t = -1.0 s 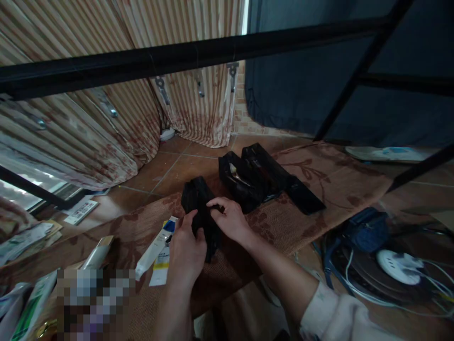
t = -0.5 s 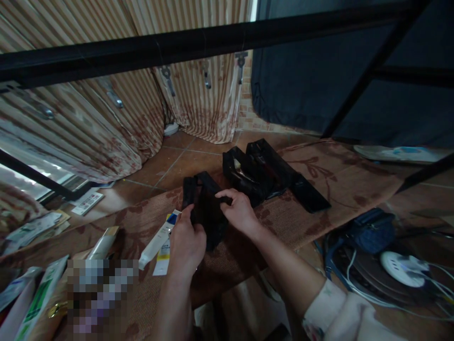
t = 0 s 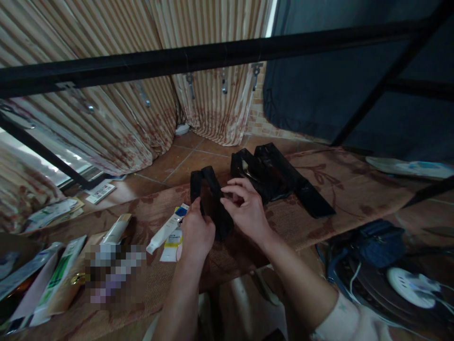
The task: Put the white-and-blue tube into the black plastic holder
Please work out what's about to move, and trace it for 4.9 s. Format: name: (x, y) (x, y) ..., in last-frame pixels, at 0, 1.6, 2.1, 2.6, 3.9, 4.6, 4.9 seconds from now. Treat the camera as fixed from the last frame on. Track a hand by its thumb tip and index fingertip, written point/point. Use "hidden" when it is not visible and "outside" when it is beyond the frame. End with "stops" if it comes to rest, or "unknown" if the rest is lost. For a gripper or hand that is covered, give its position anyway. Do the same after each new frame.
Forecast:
white-and-blue tube: (167, 229) (167, 229) (169, 226) (152, 206) (154, 198) stops
right hand: (224, 199)/(220, 193) (211, 216)/(211, 210) (221, 226)/(206, 207) (213, 218)/(210, 206) (208, 220)/(209, 216) stops

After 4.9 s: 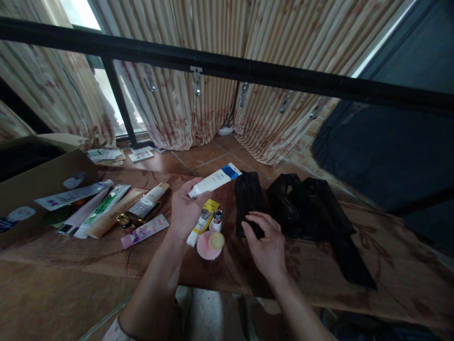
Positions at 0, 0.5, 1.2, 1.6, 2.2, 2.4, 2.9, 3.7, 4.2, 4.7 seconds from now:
white-and-blue tube: (215, 180) (214, 180) (215, 182) (217, 186) (221, 184) (220, 184) (220, 178) (248, 194) (243, 199) (247, 202)
left hand: (213, 193)/(205, 180) (214, 193)/(205, 181) (214, 193)/(206, 181) (201, 181)/(201, 202) (195, 183)/(199, 197) (195, 183)/(199, 196) (200, 181)/(201, 196) (243, 204)/(238, 195) (246, 209)/(243, 196) (244, 212)/(248, 199)
right hand: (245, 223)/(245, 219) (245, 222)/(245, 219) (245, 222)/(245, 219) (245, 222)/(244, 219) (244, 222)/(244, 219) (244, 222)/(244, 219) (244, 222)/(244, 219) (245, 221)/(243, 217) (253, 221)/(248, 215) (263, 221)/(254, 214)

